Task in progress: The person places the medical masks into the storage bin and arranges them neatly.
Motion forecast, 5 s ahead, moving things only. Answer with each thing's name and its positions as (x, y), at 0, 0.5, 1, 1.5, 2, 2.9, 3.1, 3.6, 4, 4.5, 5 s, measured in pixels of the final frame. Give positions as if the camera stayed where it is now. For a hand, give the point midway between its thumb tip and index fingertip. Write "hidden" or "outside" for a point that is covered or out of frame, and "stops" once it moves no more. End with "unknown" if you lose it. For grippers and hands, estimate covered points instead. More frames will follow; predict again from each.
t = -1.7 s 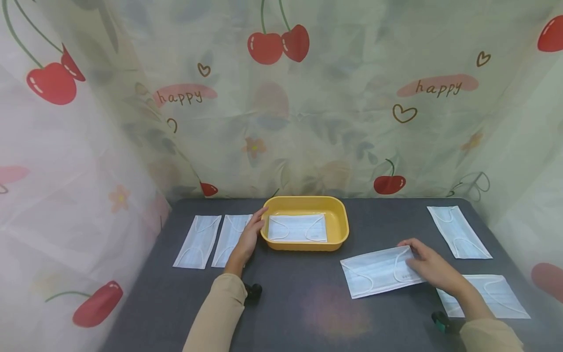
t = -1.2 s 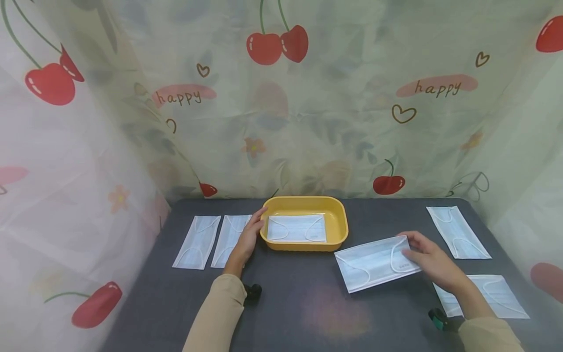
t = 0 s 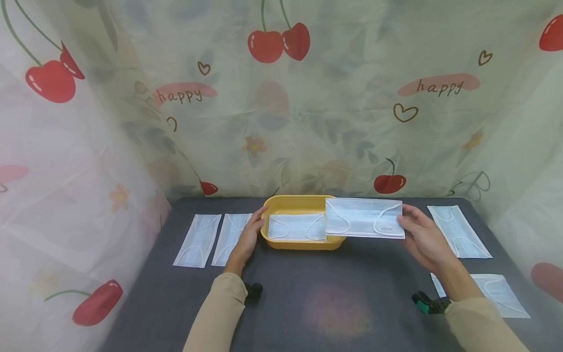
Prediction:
light blue medical mask: (365, 218) (354, 211) (344, 207) (328, 204) (324, 207) (308, 209) (304, 211) (298, 215) (295, 218) (296, 222) (296, 224)
right hand: (392, 207) (381, 201) (368, 198) (351, 192) (346, 192) (331, 195) (327, 197) (321, 199) (316, 203) (316, 206) (308, 209)

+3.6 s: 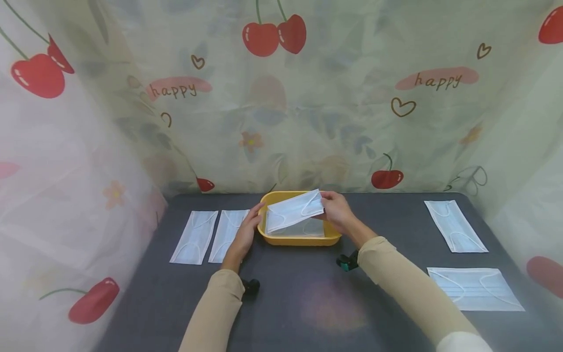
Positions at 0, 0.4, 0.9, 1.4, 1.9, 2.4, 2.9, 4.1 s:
light blue medical mask: (295, 211) (292, 215) (293, 218) (293, 221) stops
right hand: (318, 195) (313, 199) (313, 202) (305, 205) (303, 205) (303, 210) (309, 216) (349, 216)

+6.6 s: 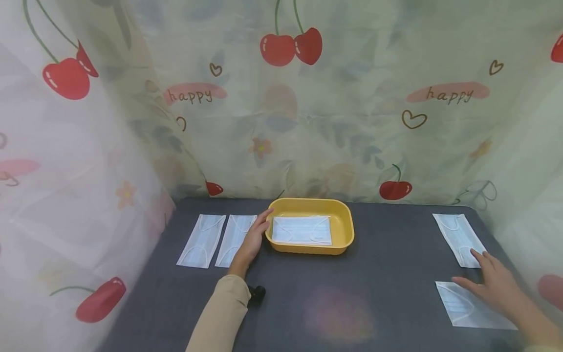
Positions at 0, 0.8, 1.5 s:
right hand: (455, 258) (471, 273) (484, 282)

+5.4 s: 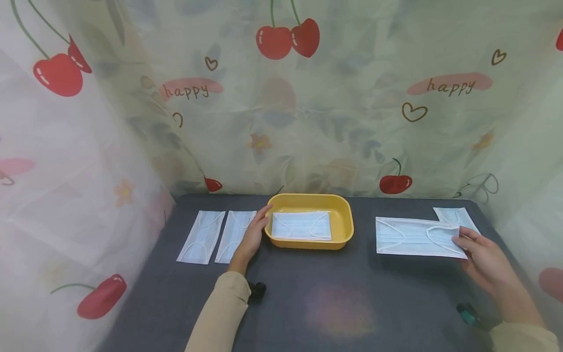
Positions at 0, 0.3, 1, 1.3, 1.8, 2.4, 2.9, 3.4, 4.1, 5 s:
light blue medical mask: (421, 238) (412, 232) (393, 219) (384, 215) (369, 211) (347, 205) (334, 206) (316, 208) (302, 213) (299, 220)

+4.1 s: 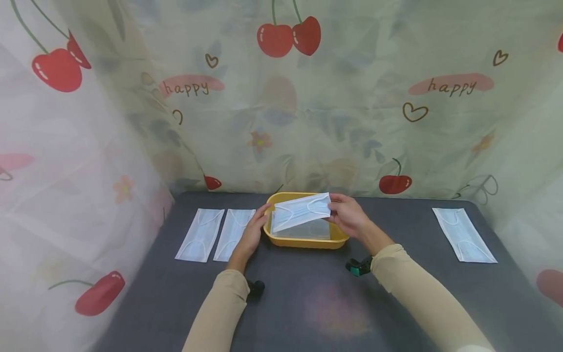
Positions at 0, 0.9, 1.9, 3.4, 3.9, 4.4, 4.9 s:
light blue medical mask: (301, 212) (298, 219) (299, 223) stops
right hand: (325, 198) (322, 207) (316, 205) (344, 211) (366, 212) (390, 215) (413, 220)

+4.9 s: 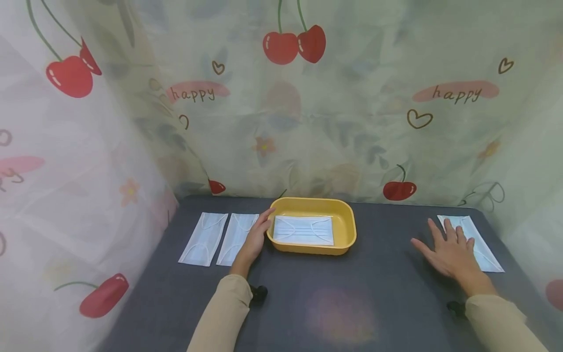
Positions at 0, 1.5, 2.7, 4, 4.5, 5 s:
light blue medical mask: (473, 242) (467, 241) (463, 242) (469, 236) (469, 226) (465, 218)
right hand: (417, 226) (464, 248) (472, 254) (479, 247) (486, 232) (479, 219)

